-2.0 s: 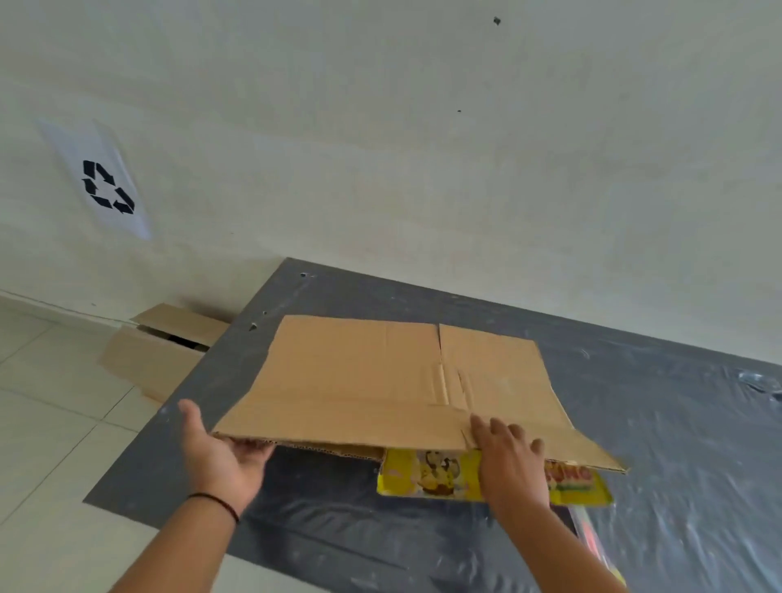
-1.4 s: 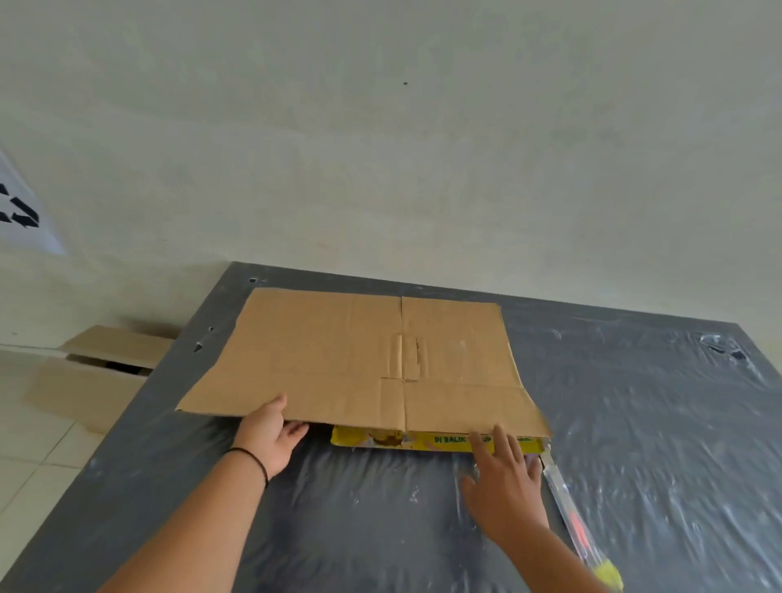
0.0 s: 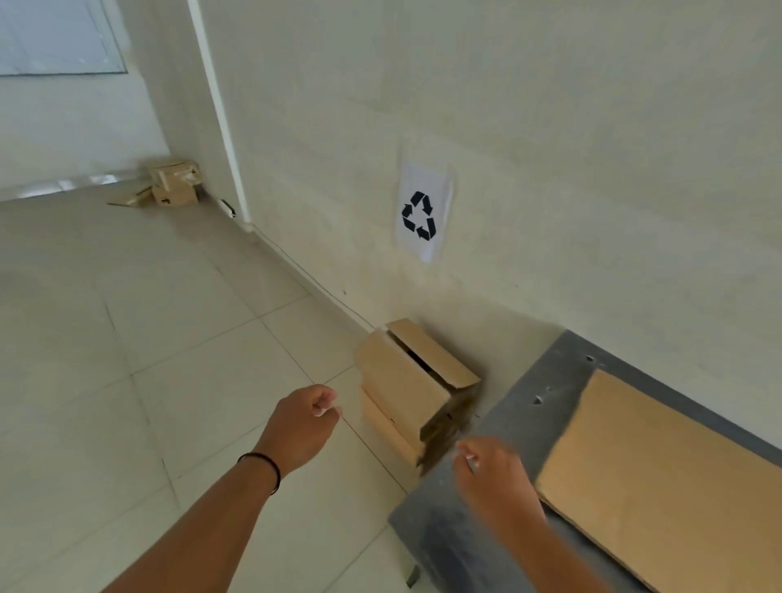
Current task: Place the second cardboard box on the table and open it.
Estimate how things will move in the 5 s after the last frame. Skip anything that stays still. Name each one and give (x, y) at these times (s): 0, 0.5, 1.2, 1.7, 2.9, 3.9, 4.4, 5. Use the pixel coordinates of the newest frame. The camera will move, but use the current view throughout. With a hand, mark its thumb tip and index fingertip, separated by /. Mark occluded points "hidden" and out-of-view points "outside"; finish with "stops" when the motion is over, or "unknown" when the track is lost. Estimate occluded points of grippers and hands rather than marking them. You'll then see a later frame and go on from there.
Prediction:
taped cardboard box with Panther print inside: (413, 377) (413, 377) (410, 359) (412, 356) (526, 279) outside outside outside
left hand: (339, 405)/(339, 400) (308, 320)/(311, 310) (374, 340)/(361, 325) (372, 331)/(372, 331) (452, 216)/(452, 229) outside outside outside
right hand: (459, 451)/(456, 461) (402, 367)/(402, 366) (422, 380)/(448, 394) (427, 377)/(435, 386) (637, 317)/(601, 320) outside outside outside

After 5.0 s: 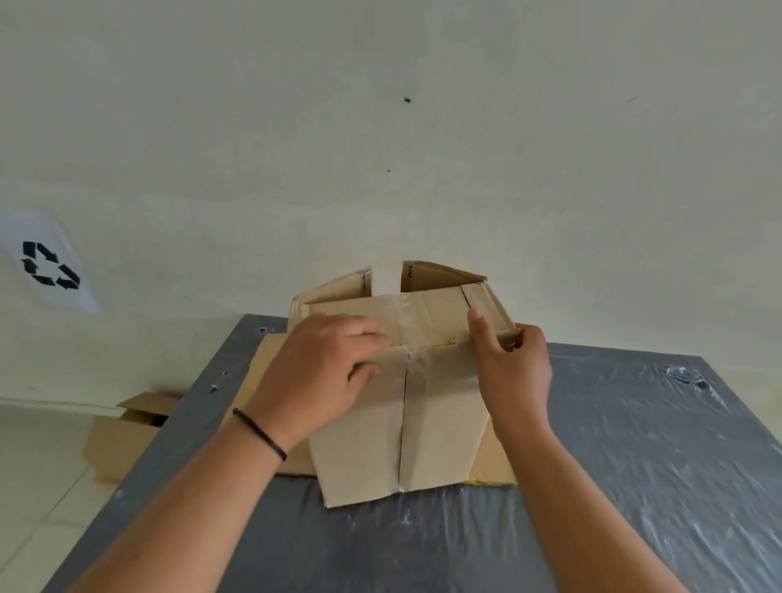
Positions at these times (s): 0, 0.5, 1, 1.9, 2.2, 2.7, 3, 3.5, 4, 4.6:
taped cardboard box with Panther print inside: (397, 385) (402, 383) (436, 385) (409, 379) (400, 379) (397, 383) (401, 385) (409, 385) (398, 388) (396, 378)
clear utility knife with yellow end: hidden hidden (544, 516) (557, 316) (438, 295) (412, 312) (403, 323) (413, 328) (439, 337) (466, 301)
left hand: (377, 376)/(388, 346) (376, 358)/(380, 333) (406, 377)/(412, 345) (373, 349)/(367, 324) (362, 342)/(358, 325) (353, 339)/(352, 332) (357, 340)/(354, 334) (362, 346)/(361, 339) (355, 346)/(355, 342) (360, 325)/(359, 326)
right hand: (479, 306)/(497, 332) (510, 332)/(501, 356) (560, 562)/(550, 546) (559, 330)/(555, 317) (470, 288)/(441, 285) (426, 287)/(436, 305) (425, 294)/(440, 312) (433, 286)/(443, 303) (438, 310)/(457, 311) (465, 305)/(488, 312)

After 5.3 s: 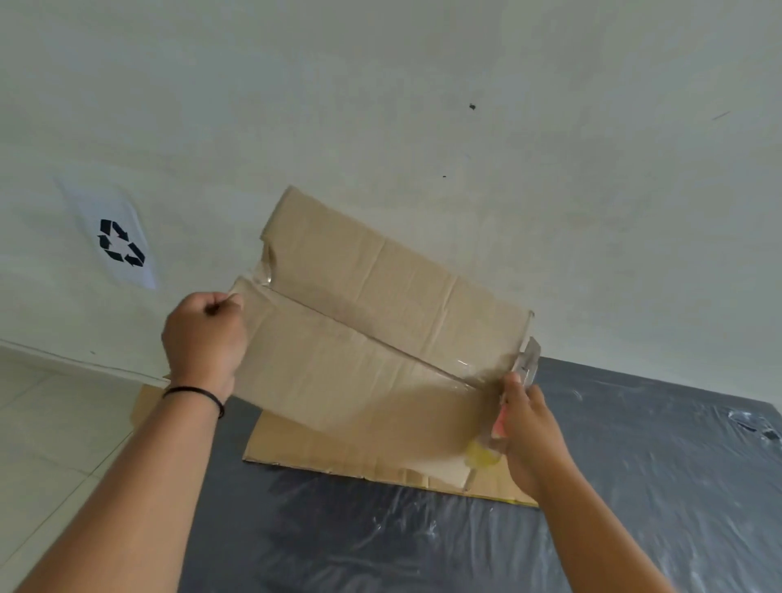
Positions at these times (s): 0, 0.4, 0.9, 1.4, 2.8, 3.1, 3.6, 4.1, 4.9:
taped cardboard box with Panther print inside: (379, 336) (356, 358) (303, 379) (276, 385) (288, 404) (292, 400) (287, 395) (275, 394) (309, 349)
clear utility knife with yellow end: (510, 397) (470, 329) (350, 316) (296, 319) (213, 331) (228, 337) (248, 316) (247, 346) (427, 319)
left hand: (231, 293)/(236, 302) (251, 408)/(246, 417) (258, 327)/(251, 314) (250, 300)/(244, 272) (243, 299)/(242, 284) (250, 298)/(250, 278) (233, 296)/(233, 264) (233, 292)/(227, 260) (252, 308)/(222, 318)
right hand: (511, 370)/(495, 387) (472, 293)/(459, 318) (347, 265)/(333, 284) (283, 268)/(283, 300) (242, 308)/(232, 317) (233, 327)/(260, 326) (263, 307)/(268, 322) (252, 340)/(269, 352) (401, 304)/(411, 315)

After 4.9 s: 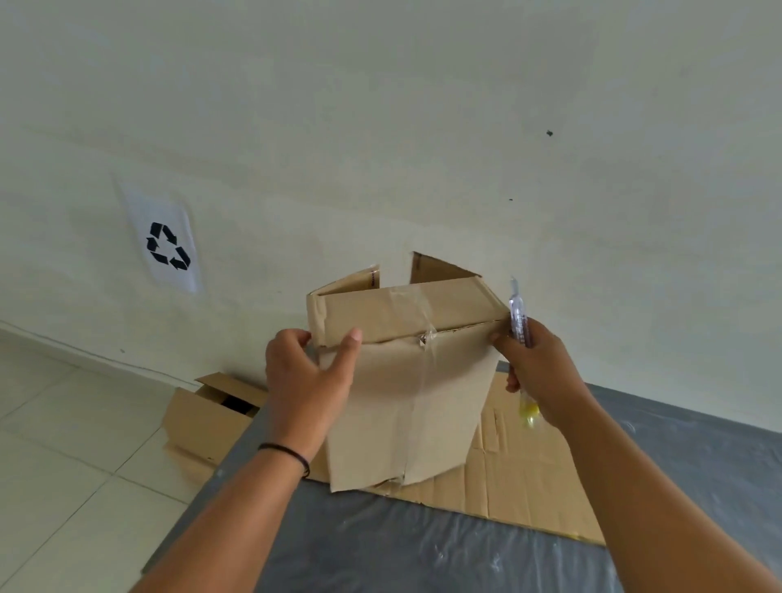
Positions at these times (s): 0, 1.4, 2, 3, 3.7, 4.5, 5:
taped cardboard box with Panther print inside: (403, 373) (433, 368) (428, 364) (415, 354) (403, 344) (446, 371) (476, 376)
clear utility knife with yellow end: (522, 348) (478, 364) (458, 366) (418, 431) (426, 466) (556, 591) (573, 588)
left hand: (354, 329)/(317, 337) (430, 327)/(428, 333) (424, 322)/(423, 335) (411, 294)/(406, 307) (383, 270)/(381, 278) (450, 305)/(449, 311) (476, 317)/(461, 334)
right hand: (495, 331)/(501, 342) (456, 381)/(447, 388) (442, 387)/(441, 400) (420, 449)/(418, 462) (427, 485)/(423, 497) outside/(545, 559) (507, 402)/(546, 369)

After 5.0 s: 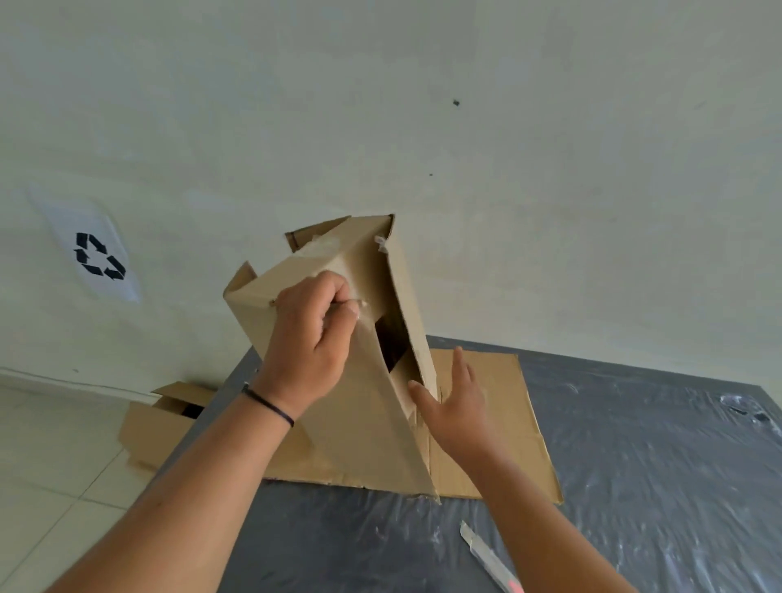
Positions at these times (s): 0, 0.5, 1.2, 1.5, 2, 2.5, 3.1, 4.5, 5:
taped cardboard box with Panther print inside: (354, 355) (330, 355) (326, 389) (326, 392) (321, 432) (317, 422) (286, 388) (345, 405) (352, 409)
left hand: (348, 295)/(337, 314) (240, 321)/(236, 349) (324, 365)/(228, 308) (238, 329)/(221, 270) (239, 321)/(229, 320) (220, 310)/(213, 308) (411, 423)/(394, 406) (281, 258)/(277, 218) (347, 370)/(354, 332)
right hand: (414, 377)/(457, 341) (445, 307)/(432, 301) (351, 295)/(335, 301) (367, 289)/(351, 297) (369, 391)/(419, 374) (471, 384)/(463, 384) (424, 339)/(419, 330) (373, 317)/(405, 335) (384, 368)/(381, 388)

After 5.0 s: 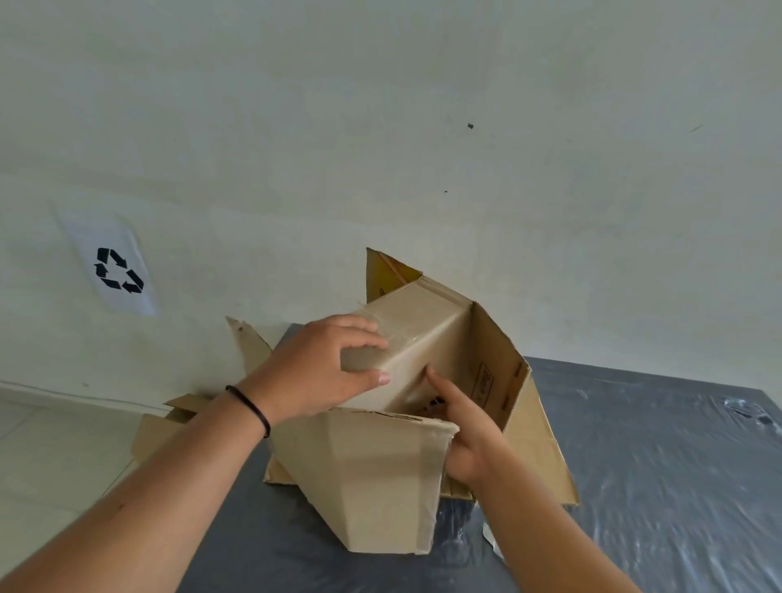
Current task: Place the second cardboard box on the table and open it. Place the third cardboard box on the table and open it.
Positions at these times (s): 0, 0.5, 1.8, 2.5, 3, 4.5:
taped cardboard box with Panther print inside: (391, 410) (398, 390) (394, 317) (426, 443) (456, 417) (456, 417)
left hand: (389, 372)/(393, 337) (444, 484)/(446, 336) (264, 351)/(267, 327) (271, 498)/(277, 496) (208, 550)/(212, 545) (55, 398)/(61, 393)
right hand: (418, 371)/(411, 391) (460, 327)/(468, 324) (583, 420)/(571, 412) (565, 477)/(546, 461) (413, 502)/(390, 496) (162, 416)/(173, 416)

